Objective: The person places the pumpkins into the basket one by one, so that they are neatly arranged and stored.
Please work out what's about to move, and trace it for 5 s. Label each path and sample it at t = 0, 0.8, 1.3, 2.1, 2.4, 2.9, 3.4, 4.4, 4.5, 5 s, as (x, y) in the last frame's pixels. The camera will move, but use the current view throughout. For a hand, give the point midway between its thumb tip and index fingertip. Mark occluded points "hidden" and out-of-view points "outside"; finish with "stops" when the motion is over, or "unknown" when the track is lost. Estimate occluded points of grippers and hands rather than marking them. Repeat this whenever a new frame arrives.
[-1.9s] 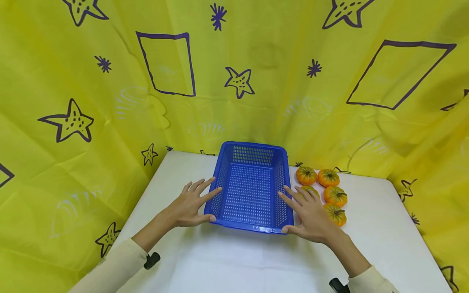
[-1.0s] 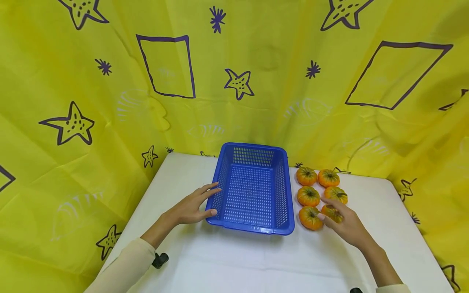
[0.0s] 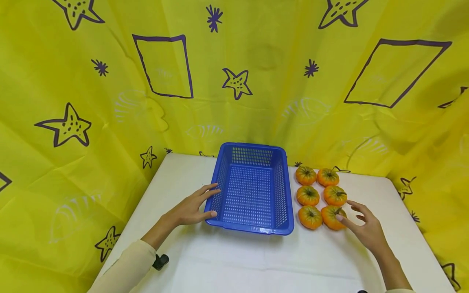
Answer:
small orange pumpkin: (334, 217) (334, 217) (334, 217) (334, 217) (338, 217) (338, 211) (326, 200) (299, 189) (297, 188) (288, 182)
right hand: (347, 210) (342, 218) (342, 219) (342, 218) (346, 217) (346, 210) (334, 200) (307, 188) (305, 187) (295, 180)

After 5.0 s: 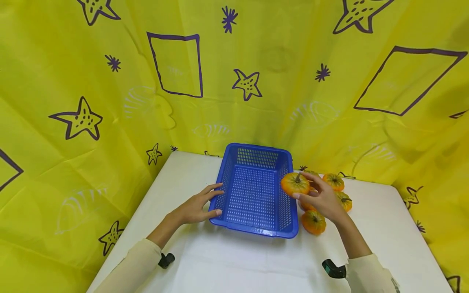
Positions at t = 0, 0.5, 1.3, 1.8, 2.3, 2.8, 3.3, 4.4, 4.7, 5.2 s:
small orange pumpkin: (295, 185) (286, 178) (270, 169) (260, 163) (251, 162) (247, 162) (245, 164) (243, 170) stops
right hand: (302, 183) (292, 177) (276, 167) (267, 161) (257, 159) (254, 160) (251, 163) (250, 168) stops

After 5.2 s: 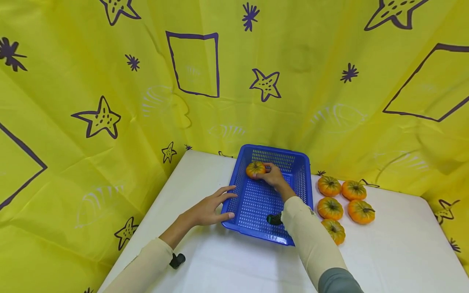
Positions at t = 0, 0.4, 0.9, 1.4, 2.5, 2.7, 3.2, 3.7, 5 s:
right hand: (263, 170) (263, 170) (262, 171) (266, 164) (291, 152) (296, 157) (308, 167) (322, 186) (348, 229)

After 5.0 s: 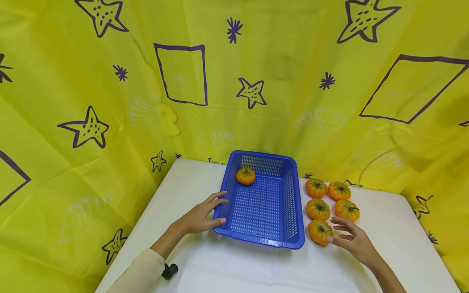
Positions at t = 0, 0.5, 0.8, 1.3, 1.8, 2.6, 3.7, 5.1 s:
small orange pumpkin: (320, 232) (321, 232) (321, 232) (320, 232) (321, 233) (329, 225) (317, 205) (298, 187)
right hand: (334, 227) (328, 233) (327, 234) (326, 235) (326, 235) (335, 224) (324, 203) (303, 185)

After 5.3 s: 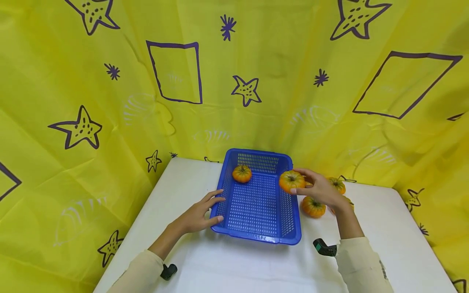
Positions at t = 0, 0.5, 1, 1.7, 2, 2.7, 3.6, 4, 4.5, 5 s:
small orange pumpkin: (292, 181) (288, 177) (280, 172) (269, 175) (264, 175) (250, 176) (244, 183) (243, 187) (242, 190) (242, 191)
right hand: (296, 180) (292, 176) (285, 170) (273, 172) (267, 173) (255, 174) (248, 180) (247, 184) (246, 187) (246, 189)

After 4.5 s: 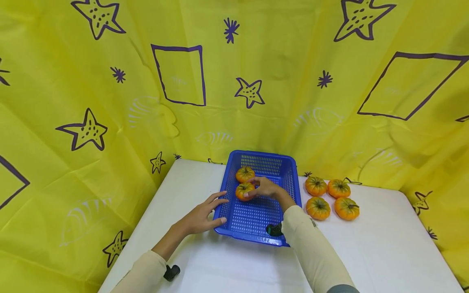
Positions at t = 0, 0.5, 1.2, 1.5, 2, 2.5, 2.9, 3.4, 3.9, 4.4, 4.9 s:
right hand: (250, 189) (250, 190) (249, 190) (250, 192) (250, 193) (249, 193) (249, 193) (251, 190) (258, 180) (277, 172) (303, 176)

